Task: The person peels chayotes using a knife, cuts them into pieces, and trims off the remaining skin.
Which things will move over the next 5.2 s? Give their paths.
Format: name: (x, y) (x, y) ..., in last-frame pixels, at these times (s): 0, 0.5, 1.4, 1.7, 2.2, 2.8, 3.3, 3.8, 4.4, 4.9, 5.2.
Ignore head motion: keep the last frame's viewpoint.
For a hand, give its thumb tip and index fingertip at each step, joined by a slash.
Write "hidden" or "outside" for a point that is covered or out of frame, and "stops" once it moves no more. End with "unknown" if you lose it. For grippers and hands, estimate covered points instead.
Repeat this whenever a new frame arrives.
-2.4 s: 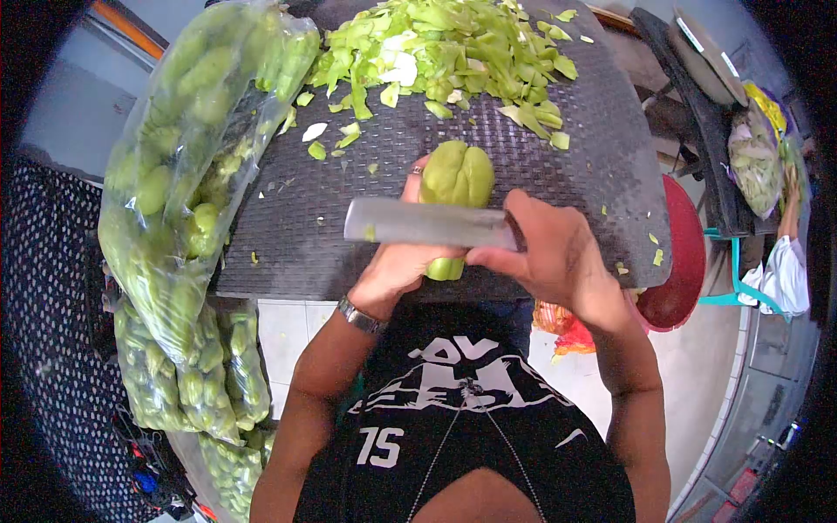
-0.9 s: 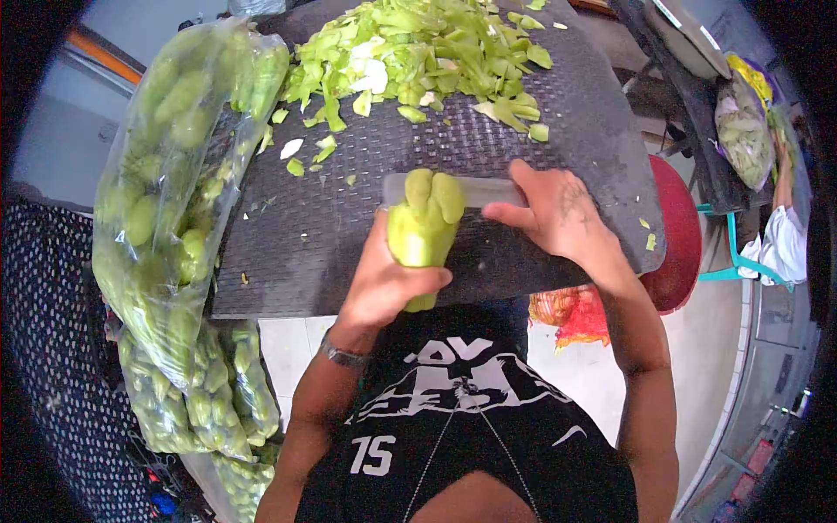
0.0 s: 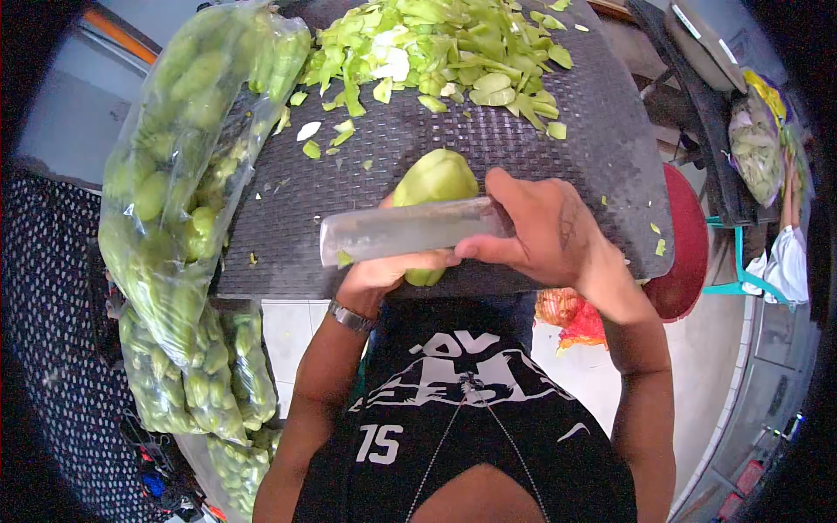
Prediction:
green chayote: (432, 209) (400, 200) (407, 215) (441, 217) (403, 189) (436, 197) (437, 186) (445, 218) (455, 218) (435, 207) (436, 212)
broad-bladed steel knife: (412, 230) (487, 119) (450, 205) (416, 211) (470, 114) (426, 150) (418, 245) (459, 178) (449, 197) (454, 216) (453, 201)
left hand: (451, 247)/(444, 188) (434, 258)/(412, 179) (409, 263)/(442, 211) (442, 248)/(465, 219) (319, 172)/(403, 152) (450, 220)/(449, 162) (459, 202)/(428, 147) (478, 286)/(450, 186) (484, 285)/(453, 185) (470, 273)/(423, 176) (467, 279)/(443, 198)
right hand: (458, 251)/(506, 206) (531, 165)/(540, 166) (484, 221)/(526, 175) (457, 222)/(502, 184) (509, 149)/(514, 190) (455, 195)/(486, 203) (455, 262)/(502, 220) (495, 204)/(540, 190) (485, 226)/(529, 200) (485, 235)/(526, 196) (483, 222)/(521, 194)

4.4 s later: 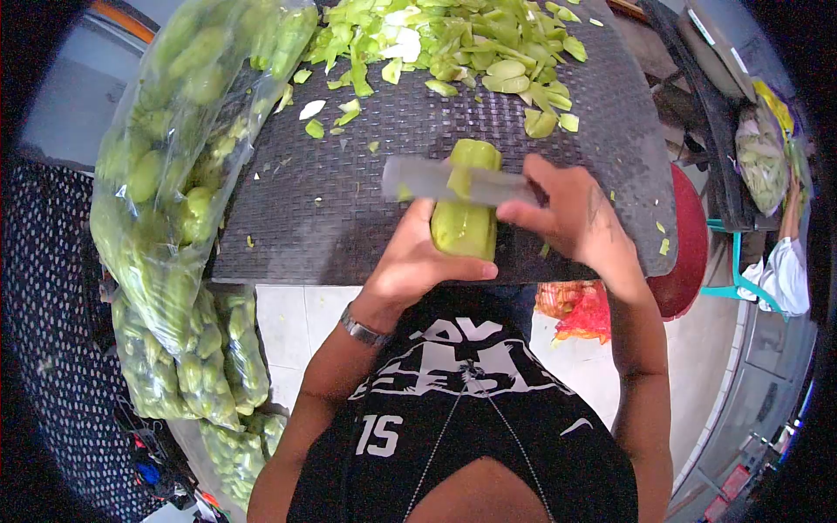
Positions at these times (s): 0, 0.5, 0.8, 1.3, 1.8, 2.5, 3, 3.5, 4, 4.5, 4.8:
green chayote: (467, 205) (447, 193) (447, 199) (425, 206) (422, 181) (432, 175) (431, 188) (437, 189) (439, 190) (422, 201) (442, 208)
broad-bladed steel knife: (460, 183) (465, 203) (464, 188) (501, 107) (400, 233) (404, 244) (421, 218) (435, 221) (428, 222) (459, 189) (441, 187)
left hand: (496, 277)/(465, 171) (482, 264)/(434, 160) (478, 270)/(454, 183) (453, 257)/(433, 175) (385, 149)/(436, 152) (390, 143)/(441, 142) (394, 157)/(443, 148) (394, 158)/(448, 150) (391, 162)/(447, 153) (376, 161)/(433, 151) (391, 181)/(448, 170)
right hand: (498, 215)/(543, 191) (496, 224)/(540, 187) (495, 211)/(533, 184) (526, 126)/(549, 141) (441, 256)/(492, 223) (441, 273)/(489, 216) (457, 249)/(505, 215) (474, 240)/(514, 205) (468, 240)/(507, 206) (493, 213)/(538, 186) (480, 207)/(529, 182)

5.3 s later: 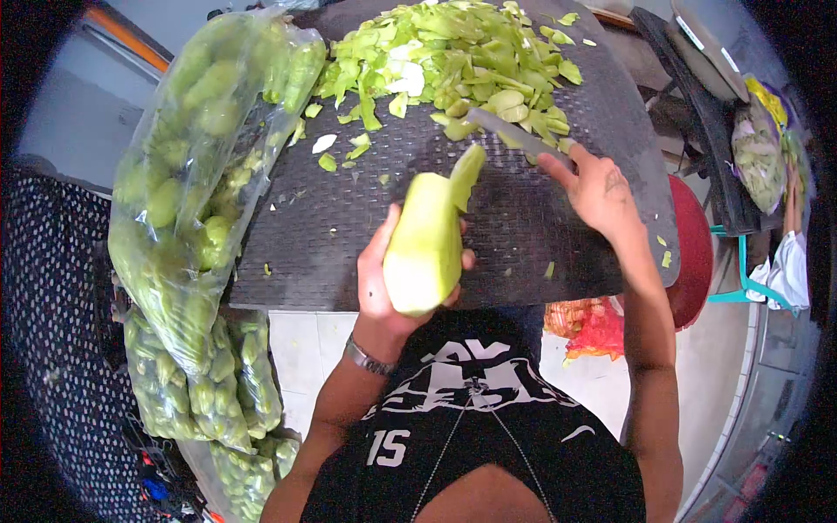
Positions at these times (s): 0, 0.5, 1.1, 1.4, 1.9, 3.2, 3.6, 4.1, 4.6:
green chayote: (424, 242) (422, 207) (431, 216) (428, 220) (432, 210) (427, 207) (430, 212) (440, 214) (423, 225)
broad-bladed steel knife: (513, 135) (420, 261) (428, 231) (455, 172) (432, 223) (416, 234) (428, 231) (415, 250) (516, 136)
left hand: (382, 201)/(450, 199) (389, 186)/(437, 184) (391, 200)/(433, 189) (393, 182)/(445, 176) (390, 191)/(434, 178) (392, 188)/(433, 178) (388, 197)/(438, 185) (401, 189)/(452, 183) (387, 197)/(439, 191)
right hand: (542, 160)/(572, 166) (460, 280)/(501, 237) (469, 253)/(506, 225) (495, 208)/(529, 212) (466, 250)/(498, 216) (455, 266)/(490, 233) (465, 252)/(496, 214) (458, 273)/(495, 235) (538, 170)/(553, 183)

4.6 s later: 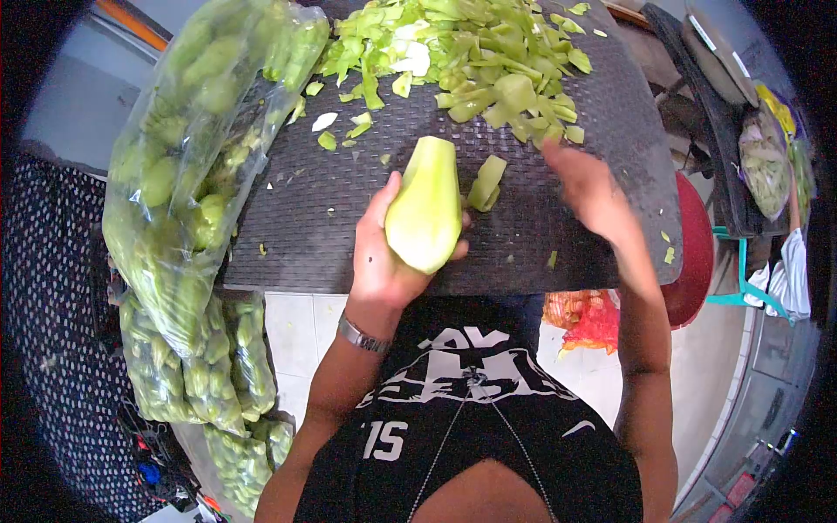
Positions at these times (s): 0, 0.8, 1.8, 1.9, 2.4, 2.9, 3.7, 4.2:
green chayote: (425, 207) (440, 228) (442, 206) (446, 208) (444, 210) (432, 220) (433, 185) (428, 206)
broad-bladed steel knife: (523, 120) (504, 125) (434, 208) (421, 228) (435, 211) (483, 173) (409, 253) (486, 133)
left hand: (389, 176)/(442, 172) (398, 186)/(465, 189) (397, 175)/(449, 169) (401, 180)/(450, 171) (385, 180)/(444, 172) (394, 183)/(455, 188) (448, 204)/(425, 159) (391, 180)/(444, 170)
right hand: (545, 156)/(559, 171) (538, 159)/(563, 168) (478, 234)/(519, 222) (465, 245)/(513, 221) (482, 237)/(518, 216) (512, 190)/(546, 169) (448, 278)/(494, 233) (517, 181)/(544, 191)

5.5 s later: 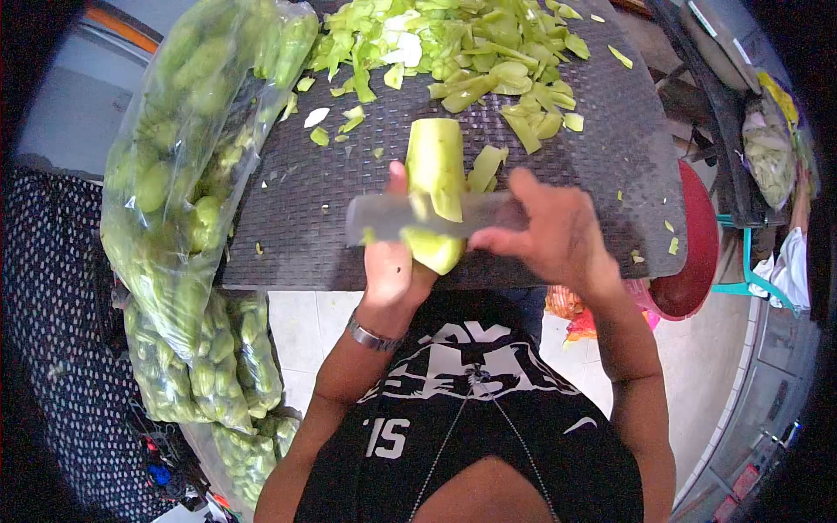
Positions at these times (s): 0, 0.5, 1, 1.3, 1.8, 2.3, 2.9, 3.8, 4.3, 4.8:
green chayote: (435, 192) (444, 189) (428, 217) (419, 194) (435, 193) (433, 195) (440, 193) (440, 214) (449, 201) (442, 229)
broad-bladed steel knife: (434, 216) (420, 223) (516, 111) (465, 147) (416, 266) (439, 241) (425, 265) (443, 243) (421, 252) (499, 138)
left hand: (382, 170)/(444, 162) (391, 170)/(451, 162) (377, 184)/(454, 179) (378, 161)/(429, 156) (396, 149)/(448, 165) (400, 156)/(441, 164) (409, 153)/(451, 167) (398, 170)/(453, 170) (406, 167)/(461, 171) (398, 180)/(463, 182)
right hand: (476, 237)/(524, 200) (466, 243)/(510, 225) (543, 149)/(571, 156) (505, 194)/(542, 202) (453, 287)/(504, 237) (472, 257)/(523, 216) (464, 283)/(513, 235) (477, 260)/(523, 221) (461, 276)/(505, 240) (541, 179)/(575, 194)

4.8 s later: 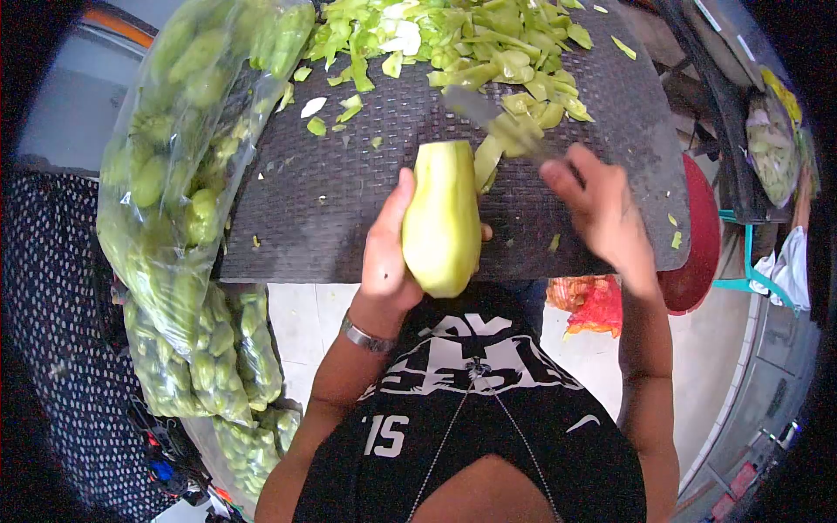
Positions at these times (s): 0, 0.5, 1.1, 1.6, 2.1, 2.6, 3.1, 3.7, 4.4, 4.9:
green chayote: (442, 220) (453, 239) (458, 206) (462, 226) (437, 226) (450, 232) (425, 236) (440, 174) (444, 186) (441, 174)
broad-bladed steel knife: (501, 127) (488, 136) (431, 251) (468, 229) (525, 138) (457, 192) (518, 137) (421, 249) (441, 231) (416, 233)
left hand: (396, 170)/(464, 172) (418, 187)/(477, 188) (444, 204)/(465, 173) (466, 281)/(469, 206) (452, 266)/(463, 205) (439, 254)/(472, 203) (387, 253)/(463, 209) (402, 140)/(451, 150) (400, 153)/(443, 151) (395, 173)/(433, 146)
right hand: (544, 169)/(579, 186) (519, 174)/(562, 171) (476, 273)/(518, 231) (501, 248)/(545, 198) (544, 169)/(586, 168) (496, 207)/(537, 183) (557, 151)/(588, 168) (460, 279)/(511, 234) (481, 249)/(532, 214) (461, 252)/(507, 223)

